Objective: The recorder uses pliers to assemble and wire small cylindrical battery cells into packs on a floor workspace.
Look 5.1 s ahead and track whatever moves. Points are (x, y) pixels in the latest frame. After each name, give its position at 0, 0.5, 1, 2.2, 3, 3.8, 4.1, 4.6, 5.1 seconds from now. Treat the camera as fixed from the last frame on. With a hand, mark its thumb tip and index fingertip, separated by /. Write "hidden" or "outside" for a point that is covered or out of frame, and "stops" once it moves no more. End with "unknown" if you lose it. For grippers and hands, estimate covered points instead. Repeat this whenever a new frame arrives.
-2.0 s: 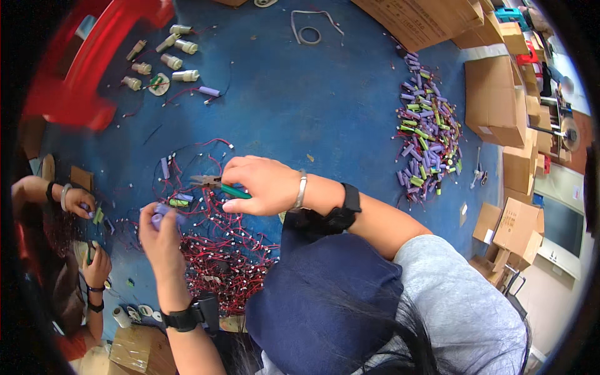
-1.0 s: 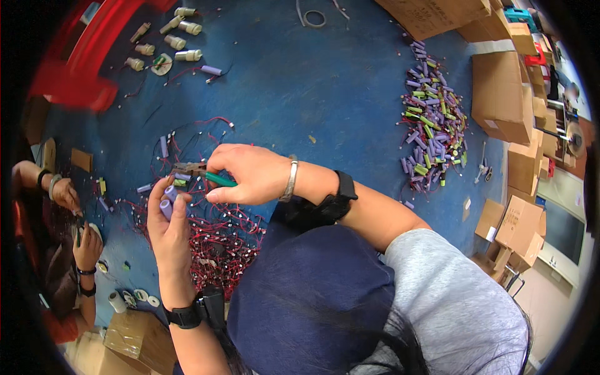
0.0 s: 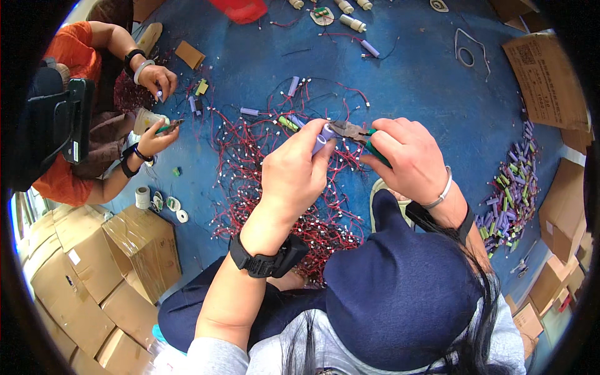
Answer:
green-handled pliers: (362, 136) (369, 153) (361, 130) (390, 115) (399, 149) (373, 112) (359, 119) (366, 122) (380, 102)
bunch of purple battery cells: (322, 139) (290, 133) (300, 128) (314, 142) hidden (313, 106) (307, 122) (319, 127) (315, 138)
purple battery cell: (370, 48) (370, 48) (370, 48) (370, 48) (371, 52) (332, 91) (326, 105) (334, 111) (325, 139)
left hand: (327, 141)/(322, 124) (289, 120)/(296, 118) (291, 115)/(306, 111) (322, 133)/(328, 136) (370, 59)/(365, 52) (341, 107)/(329, 98) (328, 121)/(320, 107) (336, 125)/(333, 107) (330, 136)/(328, 146)
right hand: (365, 164)/(373, 148) (377, 175)/(383, 160) (364, 162)/(377, 143) (396, 131)/(402, 125) (401, 166)/(405, 154) (378, 139)/(381, 120) (364, 145)/(370, 124) (369, 146)/(381, 132) (384, 115)/(397, 111)

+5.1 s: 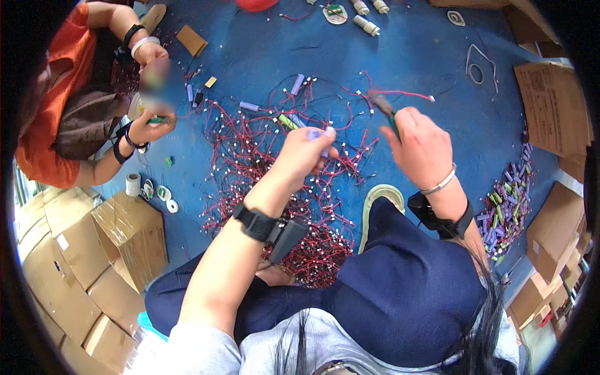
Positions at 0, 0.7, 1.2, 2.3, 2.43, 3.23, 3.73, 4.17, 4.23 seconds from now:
green-handled pliers: (388, 112) (365, 157) (370, 166) (390, 149) (380, 157) (342, 157) (316, 157) (309, 157) (307, 162)
bunch of purple battery cells: (317, 140) (299, 134) (225, 168) (113, 254) hidden hidden hidden hidden hidden
purple battery cell: (327, 142) (305, 132) hidden (108, 255) hidden hidden hidden hidden hidden
left hand: (332, 140)/(329, 149) (298, 114)/(303, 112) (226, 174)/(230, 162) (109, 253)/(113, 251) (116, 236)/(115, 237) (370, 201)/(394, 162) (384, 190)/(399, 170) (389, 219)/(412, 192) (387, 221)/(409, 194)
right hand: (391, 126)/(404, 123) (371, 177)/(375, 161) (376, 184)/(380, 169) (399, 166)/(400, 148) (387, 173)/(390, 157) (340, 173)/(336, 156) (325, 176)/(324, 157) (318, 174)/(314, 157) (316, 177)/(312, 160)

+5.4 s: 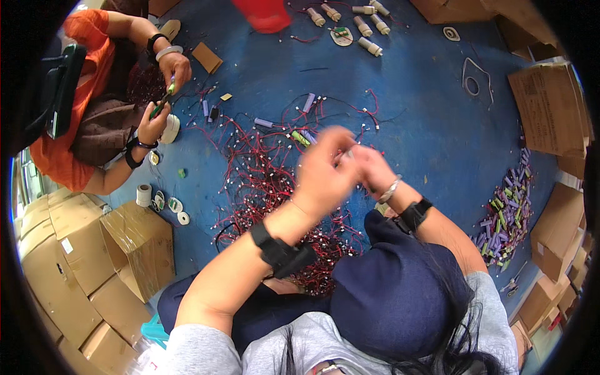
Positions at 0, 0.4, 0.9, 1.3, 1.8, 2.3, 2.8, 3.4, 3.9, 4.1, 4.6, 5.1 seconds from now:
green-handled pliers: (374, 145) (396, 134) (373, 132) (343, 128) (331, 138) (335, 137) (365, 117) (358, 127) (359, 134) (372, 133) (362, 115) (469, 149)
purple battery cell: (308, 102) (306, 100) (289, 88) (308, 117) (301, 132) (304, 134) (300, 158) (308, 118) (323, 124) (333, 117) (285, 135) (256, 147)
left hand: (354, 158)/(348, 138) (302, 103)/(300, 102) (296, 90)/(291, 86) (310, 124)/(308, 105) (303, 137)/(301, 116) (306, 137)/(299, 128) (303, 143)/(302, 138) (291, 117)/(299, 115) (303, 117)/(314, 113) (326, 121)/(327, 110) (304, 137)/(304, 146) (269, 144)/(267, 145)
right hand: (342, 161)/(342, 160) (404, 131)/(394, 132) (371, 148)/(364, 142) (350, 157)/(342, 144) (336, 173)/(333, 155) (346, 153)/(352, 153) (371, 137)/(379, 130) (359, 152)/(371, 140) (358, 157)/(372, 147) (364, 157)/(380, 154) (363, 139)/(371, 137) (459, 154)/(466, 151)

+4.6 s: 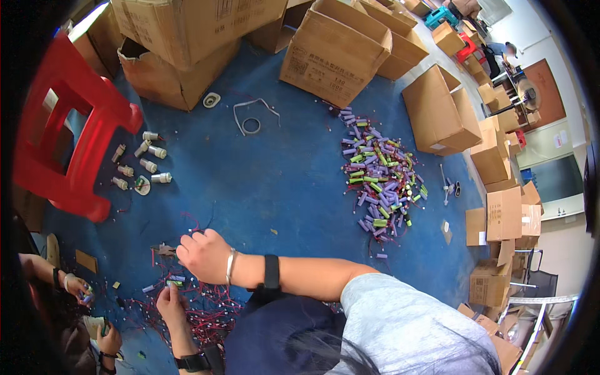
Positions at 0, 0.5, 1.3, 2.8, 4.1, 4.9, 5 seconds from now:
green-handled pliers: (172, 251) (279, 180) (231, 250) (184, 269) (190, 281) (195, 263) (197, 264)
purple battery cell: (158, 293) (158, 308) hidden (167, 291) (155, 285) (171, 283) (175, 281)
green battery cell: (175, 283) (175, 283) (171, 286) (161, 282) (165, 288) (169, 275) (173, 275)
left hand: (168, 285)/(175, 290) (162, 301)/(162, 302) (175, 284)/(177, 289) (169, 282)/(160, 272) (155, 277)/(161, 270) (174, 276)/(172, 269) (179, 276)/(174, 270)
right hand: (188, 265)/(190, 259) (274, 192)/(280, 182) (244, 261)/(240, 250) (199, 283)/(195, 270) (202, 296)/(202, 281) (205, 278)/(210, 265) (205, 276)/(209, 264)

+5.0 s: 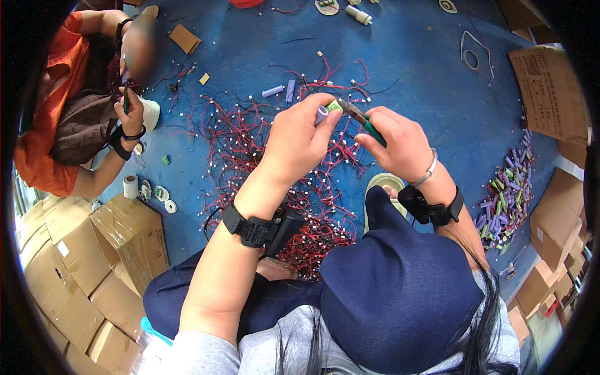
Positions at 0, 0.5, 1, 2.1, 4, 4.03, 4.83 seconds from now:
green-handled pliers: (363, 119) (365, 116) (378, 120) (382, 121) (354, 144) (352, 144) (392, 133)
purple battery cell: (321, 114) (334, 112) (354, 114) (299, 105) (276, 133) (275, 133) (276, 125)
green battery cell: (334, 107) (349, 109) (362, 111) (302, 98) (286, 137) (286, 136) (286, 124)
purple battery cell: (272, 91) (272, 91) (272, 91) (310, 95) (295, 130) stops
purple battery cell: (290, 90) (290, 90) (290, 90) (290, 90) (290, 90) (290, 90) (310, 85)
left hand: (336, 113)/(331, 103) (348, 104)/(354, 119) (366, 111)/(365, 128) (318, 101)/(306, 99) (287, 118)/(293, 112) (288, 117)/(293, 112) (316, 89)/(300, 86)
right hand: (360, 139)/(376, 131) (375, 130)/(380, 131) (379, 138)/(387, 145) (381, 142)/(387, 127) (361, 165)/(370, 153) (360, 166)/(368, 153) (392, 153)/(403, 145)

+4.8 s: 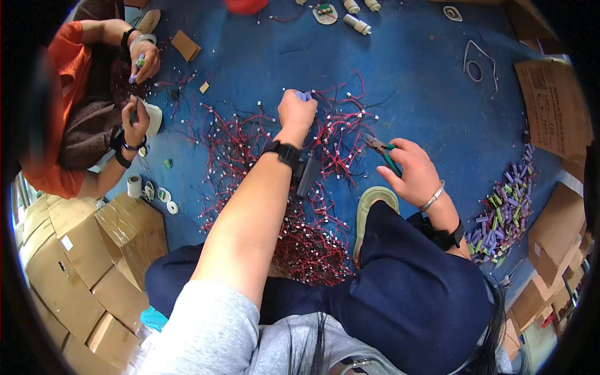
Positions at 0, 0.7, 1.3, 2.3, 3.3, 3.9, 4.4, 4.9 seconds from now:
green-handled pliers: (383, 150) (322, 124) (421, 95) (346, 161) (374, 132) (370, 133) (372, 114) (369, 165)
purple battery cell: (267, 143) (265, 137) (265, 144) (285, 155) (265, 133) (284, 135) (266, 132) hidden
green battery cell: (276, 143) (274, 133) (276, 141) (288, 162) (282, 148) (296, 134) (274, 125) hidden
purple battery cell: (281, 154) (279, 158) (276, 163) hidden (287, 150) (306, 162) (282, 161) hidden
purple battery cell: (307, 97) (290, 141) (291, 160) (338, 178) (300, 134) (320, 129) (293, 122) (240, 98)
left hand: (312, 100)/(297, 96) (286, 125)/(293, 123) (298, 144)/(301, 132) (323, 175)/(320, 157) (286, 111)/(293, 107) (303, 116)/(311, 114) (287, 120)/(293, 113) (227, 89)/(238, 83)
right hand: (382, 170)/(394, 161) (313, 156)/(326, 147) (389, 102)/(408, 92) (365, 186)/(380, 178) (374, 158)/(388, 143) (359, 149)/(382, 144) (369, 128)/(359, 142) (370, 180)/(376, 168)

